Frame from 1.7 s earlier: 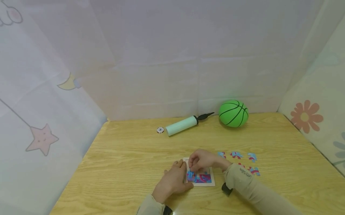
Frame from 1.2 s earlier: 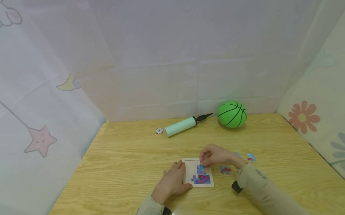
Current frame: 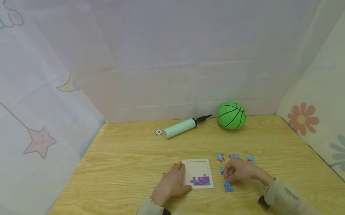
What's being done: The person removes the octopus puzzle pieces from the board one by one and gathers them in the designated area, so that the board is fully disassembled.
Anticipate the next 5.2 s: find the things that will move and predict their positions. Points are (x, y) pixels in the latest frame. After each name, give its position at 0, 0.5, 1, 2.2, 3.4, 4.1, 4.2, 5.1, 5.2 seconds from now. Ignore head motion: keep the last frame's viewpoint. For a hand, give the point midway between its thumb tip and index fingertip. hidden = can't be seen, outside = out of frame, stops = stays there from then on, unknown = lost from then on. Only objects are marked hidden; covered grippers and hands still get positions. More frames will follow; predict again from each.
right hand: (223, 181) (221, 181) (222, 180) (187, 171) (186, 177) (187, 179) (187, 179) (190, 179) (190, 180)

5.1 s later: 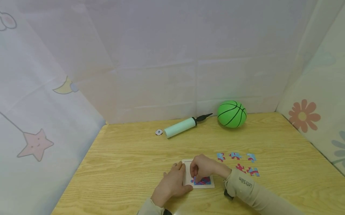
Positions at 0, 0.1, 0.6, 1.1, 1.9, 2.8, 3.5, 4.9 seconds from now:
magenta and blue edge puzzle piece: (198, 182) (198, 182) (197, 180) (197, 181) (198, 181) (198, 181) (196, 178) (227, 176)
right hand: (190, 179) (190, 180) (190, 180) (190, 181) (189, 178) (189, 178) (190, 174) (222, 171)

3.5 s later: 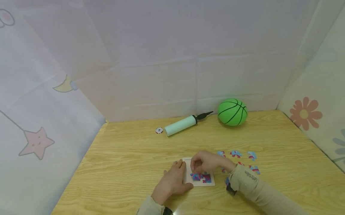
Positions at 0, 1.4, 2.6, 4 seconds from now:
magenta and blue edge puzzle piece: (197, 177) (227, 174) (248, 186) hidden
right hand: (190, 172) (222, 170) (238, 181) (198, 171)

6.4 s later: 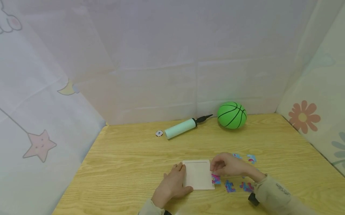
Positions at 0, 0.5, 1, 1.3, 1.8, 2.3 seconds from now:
magenta and purple corner puzzle piece: (216, 179) (228, 176) (241, 178) (249, 180) (266, 191) hidden
right hand: (209, 173) (220, 170) (234, 171) (242, 174) (255, 182) unknown

